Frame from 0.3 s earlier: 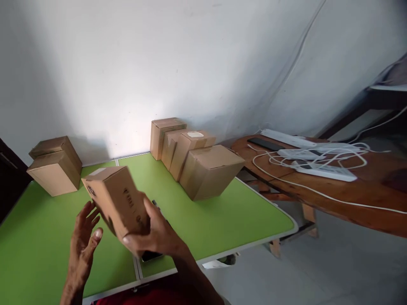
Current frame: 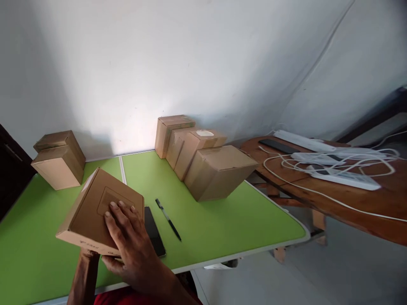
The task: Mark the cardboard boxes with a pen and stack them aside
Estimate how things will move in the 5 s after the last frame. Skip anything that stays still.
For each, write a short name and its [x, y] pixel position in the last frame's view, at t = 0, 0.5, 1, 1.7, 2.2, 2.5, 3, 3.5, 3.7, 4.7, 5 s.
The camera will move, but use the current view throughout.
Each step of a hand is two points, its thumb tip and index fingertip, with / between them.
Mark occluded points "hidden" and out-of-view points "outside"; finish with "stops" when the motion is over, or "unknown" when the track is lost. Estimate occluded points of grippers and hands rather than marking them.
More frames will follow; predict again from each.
flat cardboard box with black circle and printed text: [99, 212] [124, 227] [133, 226] [125, 207] [102, 208] [110, 200] [127, 192] [125, 199] [127, 200] stops
black and clear pen: [168, 219] hidden hidden hidden [168, 216] [166, 211] [163, 187] [133, 182] [131, 183] [140, 179] [131, 180]
right hand: [105, 251]/[103, 212] [152, 218]/[145, 202] [126, 201]/[153, 175] [121, 184]/[142, 169] [166, 205]/[167, 206] [171, 220]/[171, 222] [161, 185]/[155, 183] [135, 177]/[130, 178] [130, 183]/[129, 181] [135, 175]/[136, 178] [126, 178]/[127, 182]

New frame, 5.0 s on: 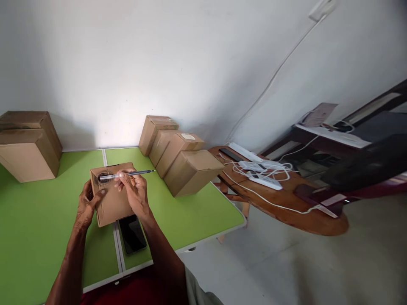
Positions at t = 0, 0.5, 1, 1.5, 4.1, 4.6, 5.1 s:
flat cardboard box with black circle and printed text: [114, 197] [107, 189] [107, 189] [102, 188] [88, 182] [97, 182] [194, 196]
black and clear pen: [125, 175] [148, 188] [151, 207] [154, 205] stops
black smartphone: [132, 233] [132, 233] [132, 233] [130, 223] [131, 212] [127, 215] [131, 214]
left hand: [105, 189]/[99, 179] [92, 185]/[88, 182] [90, 185]/[86, 181] [86, 186]/[82, 181] [71, 184]/[65, 183] [76, 182]/[73, 181] [151, 184]/[153, 186]
right hand: [120, 172]/[117, 176] [134, 189]/[133, 196] [145, 206]/[152, 213] [122, 241]/[136, 223] [126, 215]/[128, 214] [131, 220]/[133, 214] [190, 210]/[197, 184]

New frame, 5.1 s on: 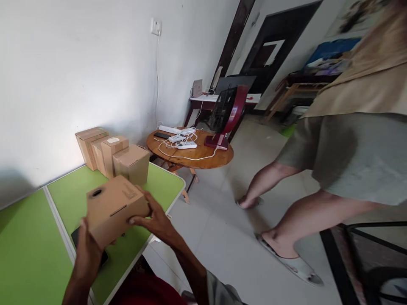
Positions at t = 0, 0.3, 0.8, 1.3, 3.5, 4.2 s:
flat cardboard box with black circle and printed text: [116, 208] [150, 204] [174, 188] [152, 172] [152, 179] [152, 179]
taped plain cardboard box with black corner mark: hidden hidden hidden hidden [1, 251] [46, 216]
left hand: [85, 216]/[101, 210] [127, 210]/[137, 203] [146, 193]/[168, 198] [145, 186]/[149, 187] outside [55, 279]/[34, 245]
right hand: [126, 219]/[131, 189] [163, 191]/[159, 182] unknown

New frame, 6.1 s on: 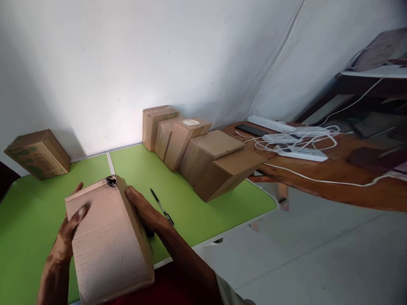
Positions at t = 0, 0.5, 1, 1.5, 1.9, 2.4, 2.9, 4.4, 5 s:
taped plain cardboard box with black corner mark: [109, 239] [103, 225] [98, 223] [105, 221] stops
black and clear pen: [162, 207] [162, 207] [162, 207] [162, 207] [162, 207] [162, 204] [163, 201] [150, 168] [146, 186]
left hand: [82, 205]/[83, 190] [83, 201]/[76, 183] [99, 192]/[79, 190] [105, 193]/[84, 195] [103, 199]/[83, 197] [98, 202]/[84, 194] [97, 198]/[85, 190] [96, 200]/[84, 193] [94, 201]/[83, 193]
right hand: [125, 187]/[115, 192] [112, 187]/[110, 174] [103, 193]/[103, 173] [104, 194]/[106, 171] [104, 197]/[106, 172] [166, 198]/[153, 195] [160, 194]/[158, 198] [143, 175]/[143, 177] [143, 202]/[149, 198]

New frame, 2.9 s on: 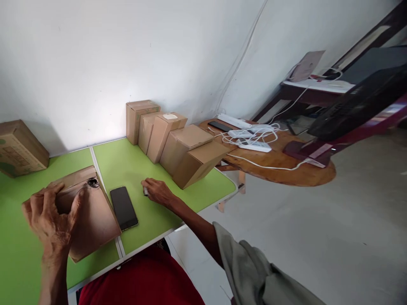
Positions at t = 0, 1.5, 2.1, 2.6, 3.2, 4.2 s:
black and clear pen: [145, 191] [132, 160] [129, 177] [130, 183] hidden hidden
black smartphone: [124, 208] [124, 208] [124, 208] [125, 207] [126, 205] [125, 199]
right hand: [143, 186]/[141, 189] [127, 168]/[126, 169] [126, 194]/[133, 190] unknown

